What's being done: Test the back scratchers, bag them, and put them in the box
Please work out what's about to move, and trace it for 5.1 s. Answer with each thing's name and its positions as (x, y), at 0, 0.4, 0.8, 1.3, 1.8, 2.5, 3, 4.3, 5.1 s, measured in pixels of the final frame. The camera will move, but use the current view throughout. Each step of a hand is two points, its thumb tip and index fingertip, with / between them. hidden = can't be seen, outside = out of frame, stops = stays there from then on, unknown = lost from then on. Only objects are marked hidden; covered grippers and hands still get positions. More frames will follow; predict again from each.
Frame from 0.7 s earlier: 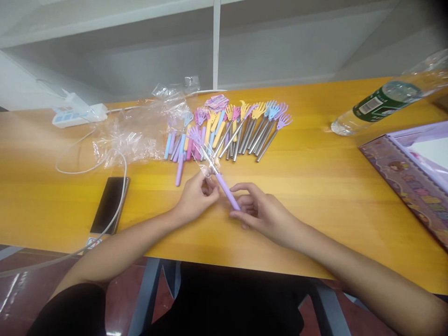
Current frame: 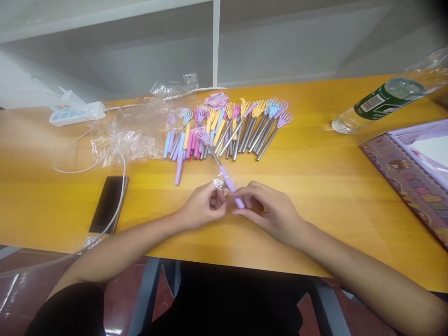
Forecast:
purple back scratcher: (221, 169) (218, 167) (218, 165) (212, 152) (211, 152) (212, 177) (207, 171) stops
clear plastic sleeve bag: (218, 174) (216, 172) (215, 171) (210, 159) (209, 159) (210, 184) (205, 178) stops
left hand: (230, 208)/(225, 199) (229, 209)/(229, 197) (231, 212)/(231, 199) (239, 233)/(244, 221) (209, 182)/(210, 187) (196, 153)/(196, 163) (183, 147)/(185, 159) (186, 150)/(194, 163) (191, 154)/(199, 166)
right hand: (233, 212)/(233, 199) (237, 212)/(234, 201) (235, 206)/(238, 193) (242, 188)/(239, 188) (224, 181)/(231, 176) (238, 195)/(244, 197) (245, 192)/(258, 196) (245, 192)/(247, 194) (243, 194)/(243, 196)

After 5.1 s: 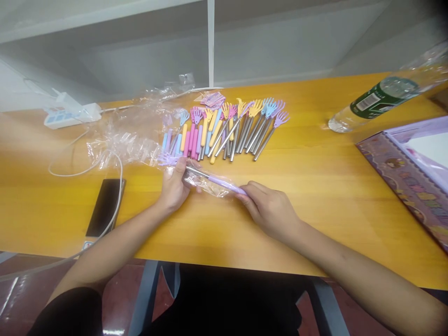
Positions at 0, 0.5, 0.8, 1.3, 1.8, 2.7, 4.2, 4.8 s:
purple back scratcher: (206, 175) (200, 172) (200, 172) (202, 175) (202, 174) (200, 174) (225, 169) (222, 169)
clear plastic sleeve bag: (204, 181) (199, 179) (199, 179) (200, 181) (200, 180) (199, 180) (223, 167) (218, 168)
left hand: (188, 156)/(196, 168) (175, 145)/(187, 160) (186, 153)/(190, 161) (196, 161)/(196, 168) (199, 163)/(198, 169) (196, 160)/(196, 164) (227, 229)/(229, 171) (228, 217)/(227, 174)
right hand: (241, 195)/(241, 197) (240, 196)/(239, 194) (240, 199)/(240, 203) (239, 199)/(237, 204) (238, 198)/(237, 205) (240, 193)/(240, 197) (227, 216)/(232, 207) (226, 211)/(233, 206)

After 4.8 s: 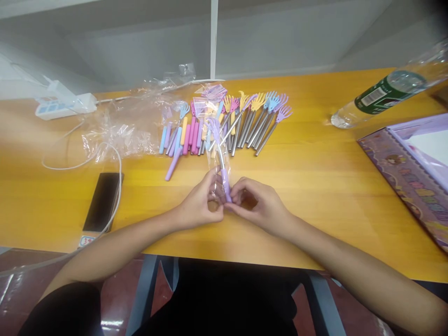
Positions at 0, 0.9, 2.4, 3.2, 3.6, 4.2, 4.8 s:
purple back scratcher: (223, 164) (222, 163) (248, 160) (231, 189) (232, 194) (215, 218) (213, 218)
clear plastic sleeve bag: (218, 162) (217, 161) (248, 148) (232, 177) (231, 184) (213, 212) (210, 213)
left hand: (228, 213)/(227, 169) (226, 205)/(229, 171) (227, 202)/(224, 196) (230, 200)/(225, 198) (230, 204)/(227, 202) (222, 191)/(219, 183) (213, 184)/(214, 174)
right hand: (226, 206)/(233, 201) (228, 207)/(230, 200) (227, 209)/(228, 207) (227, 212)/(225, 214) (242, 179)/(240, 180) (236, 202)/(242, 212) (229, 86)/(228, 88)

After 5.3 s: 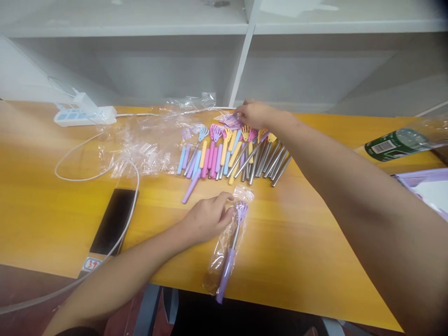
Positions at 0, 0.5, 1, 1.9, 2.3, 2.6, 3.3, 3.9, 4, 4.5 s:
purple back scratcher: (232, 248) (233, 248) (231, 249) (230, 248) (231, 247) (230, 252) (228, 260) (229, 263) stops
clear plastic sleeve bag: (228, 242) (228, 241) (227, 242) (226, 242) (228, 241) (226, 246) (224, 253) (225, 256) stops
small purple label card: hidden (240, 116) (253, 111) (272, 203) (268, 207) (269, 209) (269, 216) (270, 217) stops
left hand: (231, 210)/(232, 202) (230, 211)/(232, 201) (230, 209)/(232, 192) (236, 211)/(234, 192) (235, 211)/(235, 192) (237, 207)/(236, 194) (233, 203)/(231, 191) (234, 202)/(233, 191) stops
right hand: (236, 119)/(234, 114) (236, 120)/(239, 112) (251, 113)/(259, 107) (274, 194)/(273, 193) (264, 199)/(260, 196) (254, 200)/(252, 197) (253, 206)/(249, 201) (254, 205)/(250, 202) (254, 205)/(250, 202) (258, 202)/(252, 199)

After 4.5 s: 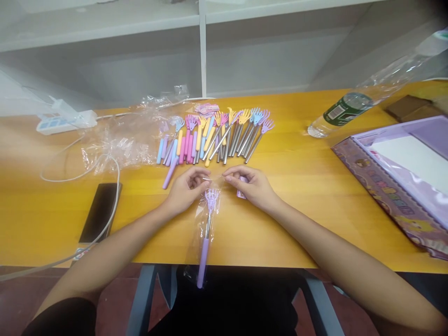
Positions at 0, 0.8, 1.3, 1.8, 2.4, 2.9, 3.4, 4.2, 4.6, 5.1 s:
purple back scratcher: (206, 237) (207, 240) (214, 237) (215, 236) (216, 241) (212, 244) (200, 250) (199, 239) stops
clear plastic sleeve bag: (203, 231) (204, 233) (210, 229) (212, 230) (214, 234) (208, 237) (197, 241) (196, 231) stops
small purple label card: (242, 189) (239, 194) (237, 192) (229, 187) (230, 189) (240, 179) (238, 184) (230, 173) (221, 172) (215, 164)
left hand: (210, 183)/(209, 175) (211, 181)/(207, 172) (211, 182)/(207, 171) (211, 183)/(202, 175) (215, 188)/(208, 177) (214, 191)/(212, 182) (206, 198)/(220, 184) (206, 180)/(209, 171) (208, 186)/(211, 169) (208, 183)/(209, 166)
right hand: (225, 177)/(224, 177) (219, 187)/(218, 188) (222, 180)/(227, 186) (211, 185)/(210, 182) (217, 185)/(218, 188) (229, 178)/(228, 179) (222, 181)/(224, 181) (229, 169)/(228, 166) (225, 168)/(228, 167) (222, 167)/(225, 164)

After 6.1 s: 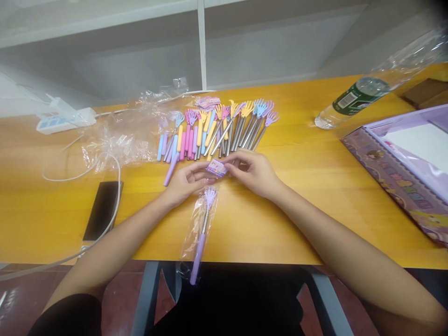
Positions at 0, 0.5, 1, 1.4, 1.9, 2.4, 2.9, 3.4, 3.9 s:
right hand: (225, 164)/(221, 164) (225, 166)/(221, 166) (227, 166)/(223, 167) (228, 164)/(224, 164) (228, 165)/(223, 165) (230, 165)/(226, 164) (227, 166)/(223, 165) (224, 172)/(222, 172) (223, 174)/(218, 172)

